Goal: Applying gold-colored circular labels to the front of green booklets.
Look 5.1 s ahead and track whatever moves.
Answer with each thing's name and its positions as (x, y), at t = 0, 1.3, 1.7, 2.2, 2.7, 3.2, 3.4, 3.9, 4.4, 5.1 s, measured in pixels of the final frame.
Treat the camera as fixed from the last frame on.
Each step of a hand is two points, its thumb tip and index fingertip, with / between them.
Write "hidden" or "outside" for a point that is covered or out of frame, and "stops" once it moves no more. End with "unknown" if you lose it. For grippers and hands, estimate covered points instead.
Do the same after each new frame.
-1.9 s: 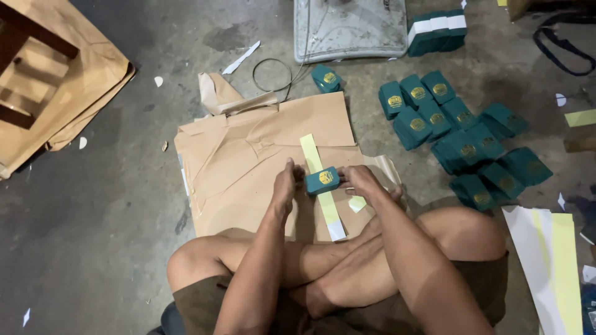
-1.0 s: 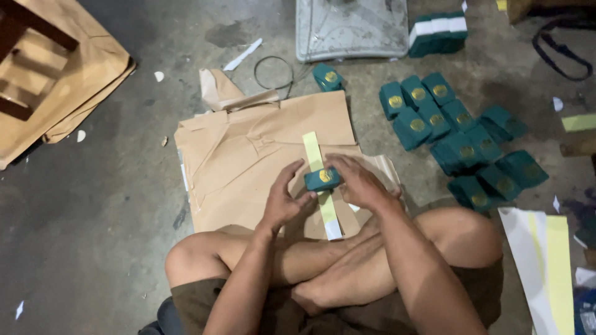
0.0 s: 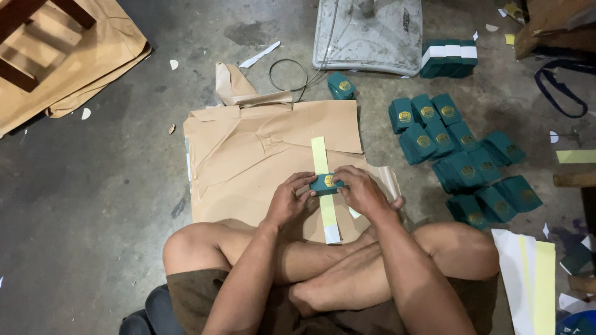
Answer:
left hand: (315, 192)/(317, 176) (318, 181)/(308, 176) (317, 183)/(313, 175) (315, 199)/(320, 188) (318, 200)/(321, 190) stops
right hand: (342, 189)/(334, 178) (318, 153)/(318, 148) (328, 192)/(326, 189) (330, 196)/(328, 194) (338, 192)/(342, 191) (331, 193)/(331, 195) (331, 193)/(330, 196) (346, 209)/(345, 207) (336, 213)/(335, 206) (337, 202)/(332, 196)

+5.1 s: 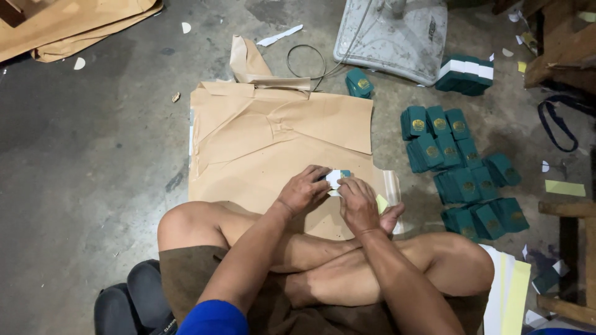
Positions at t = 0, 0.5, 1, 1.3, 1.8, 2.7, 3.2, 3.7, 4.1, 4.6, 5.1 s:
stack of green booklets: (337, 178) (339, 177) (341, 177) (338, 178) (336, 177) (335, 174) (336, 178) (333, 179) (329, 177) (327, 183) (316, 189)
yellow and white paper strip: (333, 182) (335, 179) (336, 178) (336, 177) (335, 176) (333, 172) (334, 182) (329, 185) (329, 178) (325, 182) (314, 189)
left hand: (327, 192)/(328, 185) (328, 193)/(328, 185) (327, 189)/(327, 184) (330, 189)/(327, 183) (332, 180)/(323, 178) (335, 175)/(329, 166) (326, 180)/(327, 174) (327, 190)/(323, 175) (320, 185)/(325, 158) (320, 194)/(318, 159) (318, 199)/(315, 165)
right hand: (343, 195)/(340, 189) (344, 187)/(342, 183) (344, 186)/(345, 179) (343, 182)/(344, 172) (341, 176)/(344, 171) (334, 169)/(350, 165) (333, 171)/(350, 166) (328, 177)/(332, 167) (329, 189)/(330, 154) (323, 194)/(331, 154) (319, 201)/(317, 163)

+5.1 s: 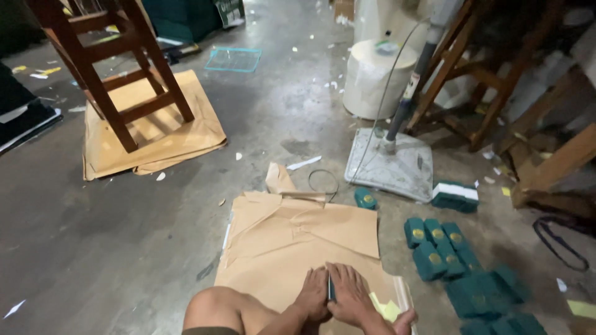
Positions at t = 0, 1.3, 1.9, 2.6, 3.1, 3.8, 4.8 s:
stack of green booklets: (331, 288) (490, 207) (485, 200) stops
yellow and white paper strip: (329, 288) (492, 203) (486, 196) stops
yellow paper strip: hidden hidden hidden hidden hidden outside (495, 289)
left hand: (333, 303)/(331, 268) (345, 264)/(328, 248) (347, 261)/(331, 245) (349, 279)/(338, 262) (318, 287)/(312, 271) (328, 286)/(324, 271) (321, 280)/(316, 271)
right hand: (332, 300)/(331, 262) (499, 207)/(496, 212) (494, 203)/(491, 204) outside outside outside (503, 321)/(509, 320)

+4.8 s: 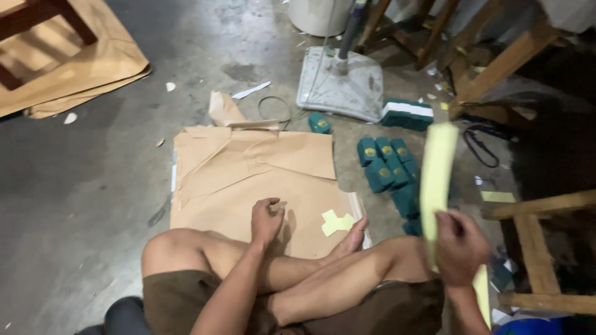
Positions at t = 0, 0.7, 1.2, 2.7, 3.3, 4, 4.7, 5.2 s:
yellow paper strip: (436, 191) (290, 205) stops
stack of green booklets: (379, 176) (379, 176) (379, 176) (383, 178) (381, 179) (382, 179) (340, 172) (293, 210)
left hand: (283, 208)/(277, 201) (287, 219)/(281, 214) (293, 207)/(288, 206) (377, 170)/(369, 175) (380, 178)/(368, 182) (380, 178)/(370, 183) (333, 173)/(322, 160) (284, 227)/(286, 185)
right hand: (441, 215)/(446, 213) (293, 214)/(298, 209) (331, 192)/(337, 191) (389, 185)/(385, 194) (387, 189)/(382, 196) (386, 189)/(379, 193) (358, 177)/(352, 171) (298, 228)/(293, 191)

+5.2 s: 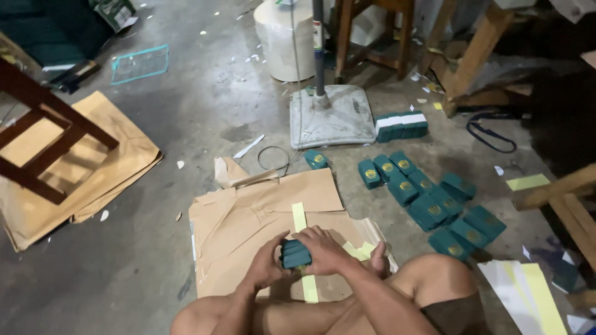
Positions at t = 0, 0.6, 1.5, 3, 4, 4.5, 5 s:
stack of green booklets: (296, 254) (299, 266) (295, 258) (298, 261) (294, 263) (295, 256) (301, 246)
left hand: (294, 272)/(287, 231) (304, 281)/(289, 245) (304, 276)/(292, 246) (300, 279)/(292, 250) (303, 275)/(291, 244) (307, 271)/(292, 236) (301, 262)/(292, 243)
right hand: (307, 270)/(294, 234) (305, 283)/(297, 247) (299, 275)/(286, 238) (312, 274)/(294, 238) (309, 274)/(287, 241) (305, 271)/(284, 234) (311, 256)/(306, 227)

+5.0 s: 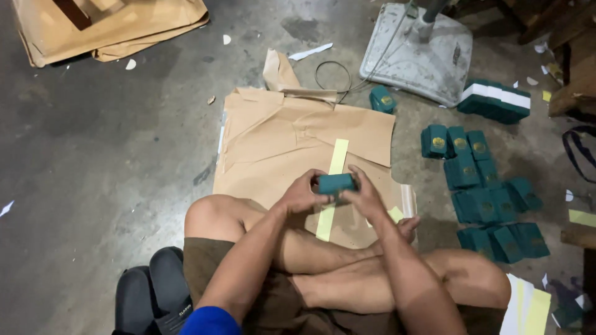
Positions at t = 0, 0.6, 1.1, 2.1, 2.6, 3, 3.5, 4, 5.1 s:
left hand: (330, 199)/(325, 176) (326, 186)/(316, 184) (325, 184)/(311, 181) (323, 196)/(328, 175) (317, 195)/(311, 166) (313, 186)/(314, 196) (319, 194)/(314, 179) (322, 198)/(329, 170) (320, 199)/(325, 165)
right hand: (341, 197)/(346, 166) (340, 187)/(338, 187) (342, 187)/(346, 184) (347, 198)/(347, 187) (356, 199)/(353, 177) (350, 200)/(343, 197) (350, 207)/(346, 195) (344, 203)/(346, 173) (344, 204)/(349, 175)

